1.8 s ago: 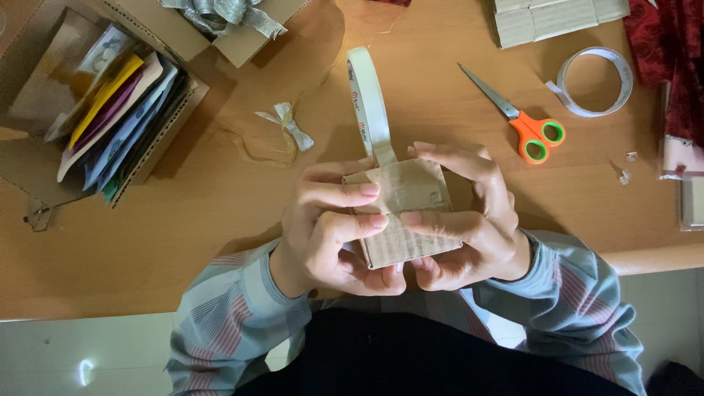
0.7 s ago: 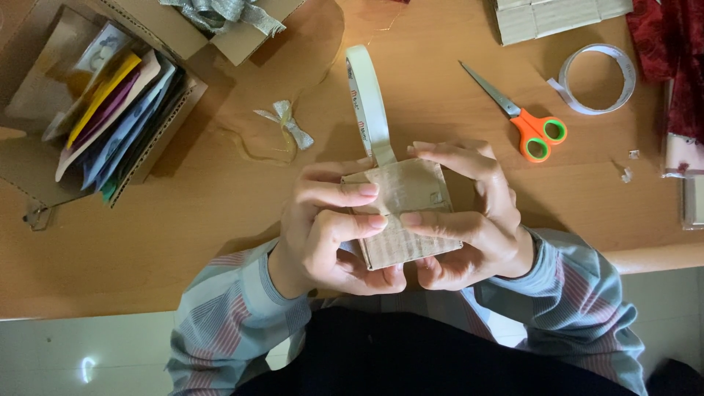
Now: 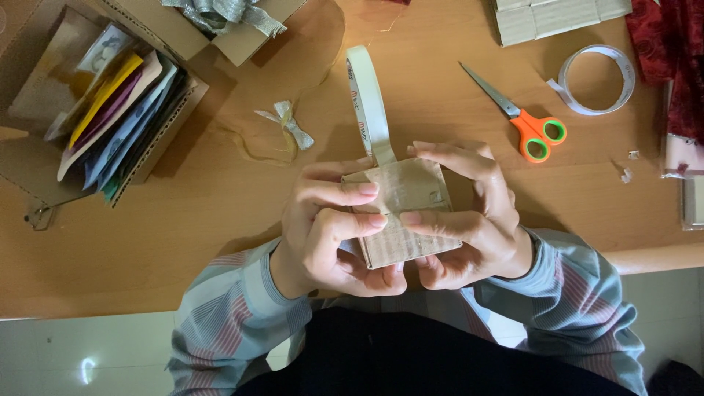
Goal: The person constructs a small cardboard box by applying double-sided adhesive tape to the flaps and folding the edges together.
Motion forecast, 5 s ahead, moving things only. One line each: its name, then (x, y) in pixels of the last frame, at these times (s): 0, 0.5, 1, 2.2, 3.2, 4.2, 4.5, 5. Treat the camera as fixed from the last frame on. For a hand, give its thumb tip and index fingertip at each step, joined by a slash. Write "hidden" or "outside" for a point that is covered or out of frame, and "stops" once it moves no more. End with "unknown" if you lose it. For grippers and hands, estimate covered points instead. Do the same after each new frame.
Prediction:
pale adhesive tape roll: (367, 99) (366, 100) (368, 99) (366, 98) (368, 103) (373, 108) (374, 114) (371, 121)
left hand: (401, 260)/(372, 221) (404, 260)/(372, 221) (404, 259)/(373, 220) (404, 258)/(373, 221) (405, 261)/(373, 223) (409, 260)/(376, 223) (405, 267)/(378, 237) (399, 267)/(382, 245)

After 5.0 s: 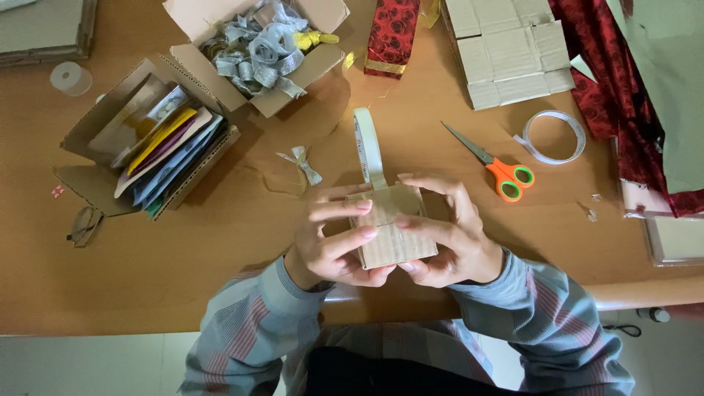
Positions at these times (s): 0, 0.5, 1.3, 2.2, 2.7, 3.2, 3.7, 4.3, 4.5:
small brown cardboard box: (392, 225) (392, 224) (387, 226) (382, 212) (383, 196) (381, 191) (382, 183) (385, 173) (384, 170)
pale adhesive tape roll: (367, 145) (370, 144) (372, 137) (377, 138) (381, 118) (383, 122) (391, 133) (397, 159) (391, 165)
left hand: (389, 264)/(374, 237) (391, 258)/(380, 232) (387, 277)/(370, 237) (390, 265)/(363, 202) (377, 237)/(359, 171) (374, 231)/(362, 174) (381, 225)/(370, 186) (389, 231)/(378, 204) (384, 228)/(376, 205)
right hand: (404, 263)/(399, 223) (402, 261)/(393, 229) (405, 257)/(391, 238) (390, 249)/(383, 226) (382, 250)/(383, 201) (384, 236)/(387, 196) (388, 231)/(392, 194) (397, 207)/(396, 207) (392, 210)/(399, 213)

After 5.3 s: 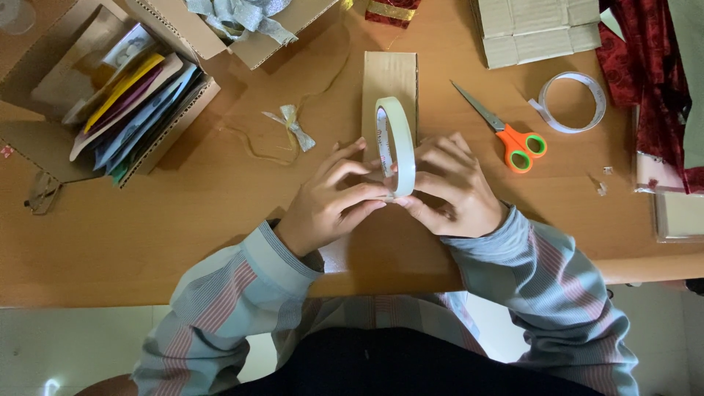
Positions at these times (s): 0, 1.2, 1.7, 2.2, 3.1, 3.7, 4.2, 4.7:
pale adhesive tape roll: (395, 146) (398, 133) (397, 130) (399, 130) (408, 137) (405, 133) (405, 125) (409, 124)
left hand: (384, 199)/(387, 194) (387, 200)/(385, 192) (372, 199)/(395, 196) (381, 200)/(398, 194) (384, 198)/(393, 182) (382, 197)/(393, 183) (382, 198)/(399, 183) (379, 198)/(400, 194)
right hand: (395, 195)/(401, 193) (399, 172)/(401, 176) (402, 166)/(398, 173) (396, 172)/(396, 170) (401, 186)/(403, 184) (394, 179)/(397, 178) (393, 171)/(394, 170) (393, 174)/(394, 166)

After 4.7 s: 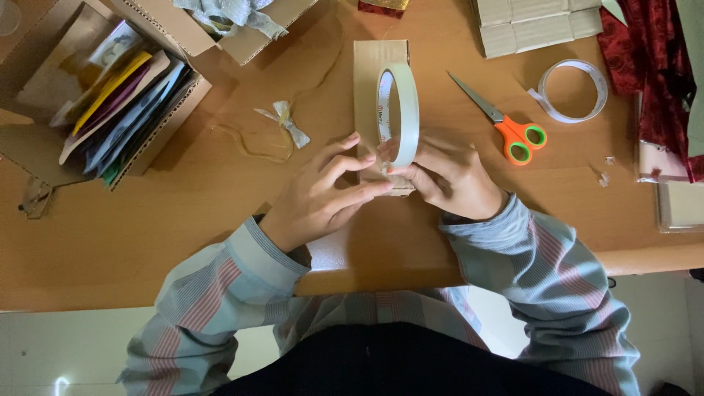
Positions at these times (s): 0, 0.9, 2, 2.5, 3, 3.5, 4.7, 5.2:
left hand: (370, 193)/(392, 188) (376, 194)/(388, 183) (376, 193)/(389, 183) (373, 191)/(387, 181) (375, 196)/(383, 181) (395, 182)/(391, 148) (399, 178)/(396, 165) (402, 169)/(402, 152)
right hand: (381, 167)/(383, 160) (381, 168)/(379, 162) (390, 161)/(385, 160) (390, 164)/(383, 161) (390, 165)/(383, 162) (390, 164)/(389, 168) (392, 196)/(394, 187) (392, 196)/(387, 182)

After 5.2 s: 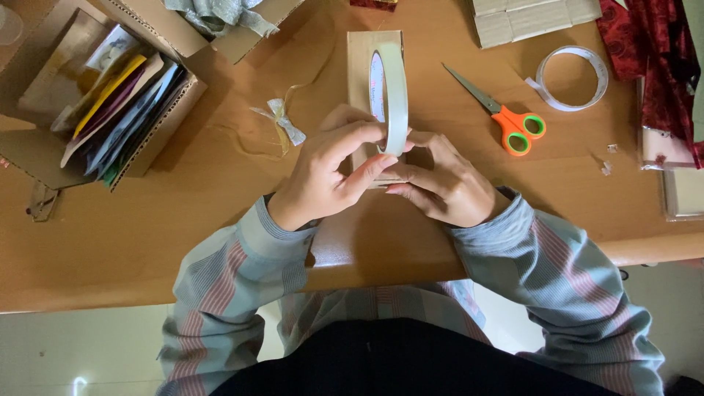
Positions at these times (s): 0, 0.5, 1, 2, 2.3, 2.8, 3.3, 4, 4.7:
pale adhesive tape roll: (388, 99) (391, 84) (389, 86) (383, 89) (384, 93) (397, 98) (397, 97) (388, 95) (386, 98)
orange and green scissors: (500, 112) (500, 112) (500, 112) (500, 112) (500, 112) (507, 108) (490, 114) (473, 162) (455, 159)
left hand: (398, 158)/(398, 140) (393, 147)/(396, 134) (393, 152)/(396, 136) (393, 152)/(395, 137) (397, 157)/(399, 145) (402, 156)/(410, 144) (405, 155)/(411, 140) (391, 155)/(400, 147) (384, 158)/(391, 152)
right hand: (391, 187)/(386, 173) (389, 187)/(382, 169) (388, 186)/(383, 169) (403, 187)/(395, 160) (509, 126)/(494, 113) (516, 137)/(513, 100) (499, 147)/(498, 113) (500, 180)/(464, 156) (494, 167)/(448, 154)

